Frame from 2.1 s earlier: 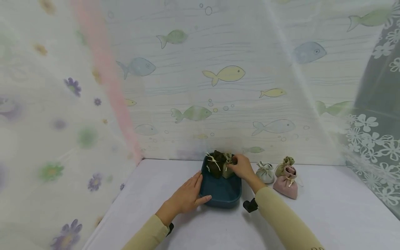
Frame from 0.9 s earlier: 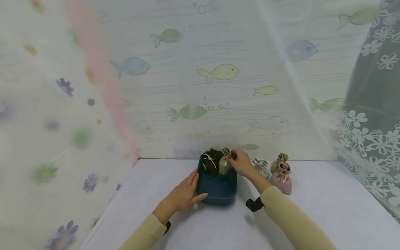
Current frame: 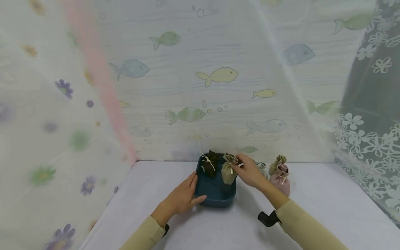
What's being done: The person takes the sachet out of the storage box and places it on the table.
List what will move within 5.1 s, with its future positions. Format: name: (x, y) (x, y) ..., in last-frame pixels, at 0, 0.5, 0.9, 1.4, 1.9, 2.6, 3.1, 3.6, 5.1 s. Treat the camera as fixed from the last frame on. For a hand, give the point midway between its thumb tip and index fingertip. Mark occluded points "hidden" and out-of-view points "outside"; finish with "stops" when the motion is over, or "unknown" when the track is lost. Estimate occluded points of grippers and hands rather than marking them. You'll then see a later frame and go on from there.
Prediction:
olive green drawstring sachet: (229, 171) (237, 174) (246, 179) (253, 184) (257, 187) (258, 188) stops
right hand: (229, 162) (237, 166) (245, 170) (253, 176) (259, 179) (261, 182) (266, 183) (268, 183) (222, 167)

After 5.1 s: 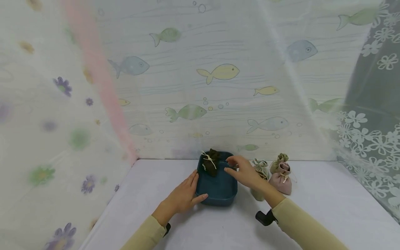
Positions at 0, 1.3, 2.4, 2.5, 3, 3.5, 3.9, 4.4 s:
dark brown sachet with white flower: (211, 162) (211, 161) (212, 157) (212, 156) (218, 163) (230, 173) (242, 179) (251, 191)
right hand: (224, 165) (214, 155) (214, 152) (214, 152) (219, 157) (230, 166) (241, 173) (251, 185)

